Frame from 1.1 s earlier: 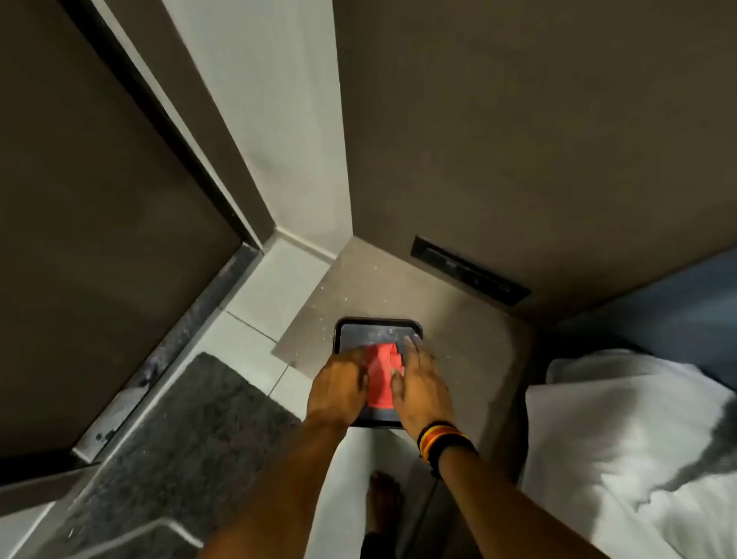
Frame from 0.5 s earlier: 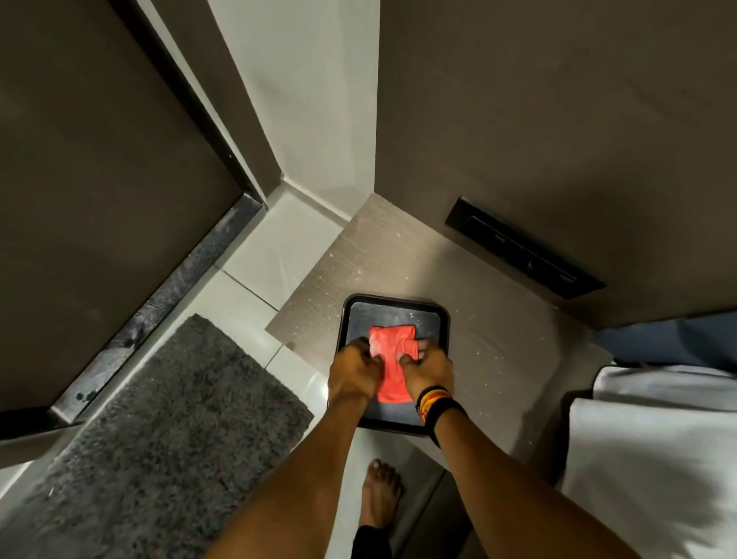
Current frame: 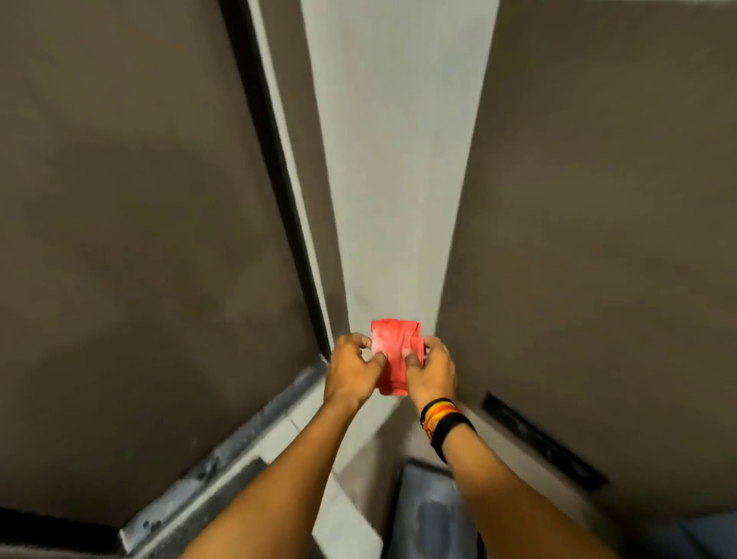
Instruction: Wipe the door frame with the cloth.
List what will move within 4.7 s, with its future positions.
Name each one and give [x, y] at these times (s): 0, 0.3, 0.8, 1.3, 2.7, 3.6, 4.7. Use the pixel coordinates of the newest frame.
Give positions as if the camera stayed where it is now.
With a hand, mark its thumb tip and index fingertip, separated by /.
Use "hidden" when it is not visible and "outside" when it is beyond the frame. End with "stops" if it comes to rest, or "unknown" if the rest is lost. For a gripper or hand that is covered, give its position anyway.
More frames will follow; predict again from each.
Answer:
red cloth: [396, 355] [132, 78] hidden hidden hidden hidden hidden
left hand: [382, 354]/[375, 352] [107, 100]/[98, 96] unknown
right hand: [409, 352]/[412, 348] [176, 96]/[184, 83] unknown

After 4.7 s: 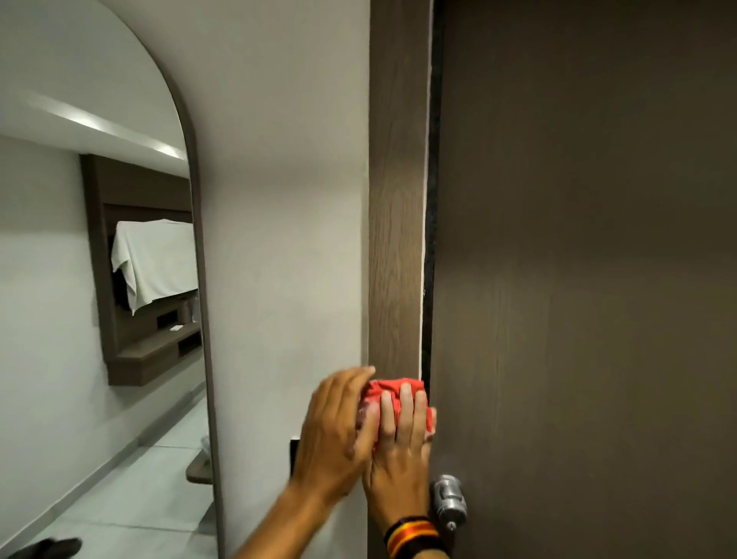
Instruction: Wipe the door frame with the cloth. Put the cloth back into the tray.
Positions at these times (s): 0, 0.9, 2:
red cloth: [396, 409] outside hidden
left hand: [373, 404]/[371, 371] outside unknown
right hand: [359, 446]/[387, 389] outside unknown

